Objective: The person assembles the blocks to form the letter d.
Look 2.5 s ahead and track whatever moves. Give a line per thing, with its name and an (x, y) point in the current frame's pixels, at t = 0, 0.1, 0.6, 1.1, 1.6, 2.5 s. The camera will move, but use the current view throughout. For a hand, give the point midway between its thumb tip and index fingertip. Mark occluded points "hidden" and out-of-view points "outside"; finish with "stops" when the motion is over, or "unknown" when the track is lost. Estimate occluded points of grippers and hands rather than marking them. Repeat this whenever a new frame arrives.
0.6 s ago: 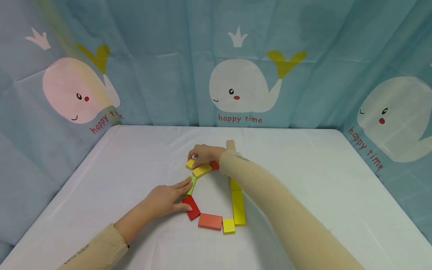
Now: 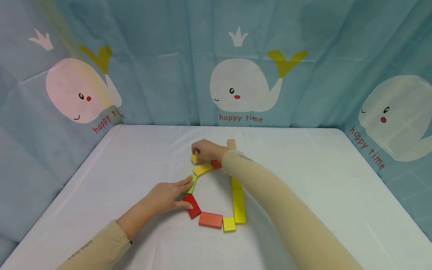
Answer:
small pale yellow square block: (194, 158) (195, 158) (208, 159) (227, 173) (241, 195) (251, 236)
right hand: (187, 159) (187, 157) (200, 159) (219, 174) (234, 196) (248, 235)

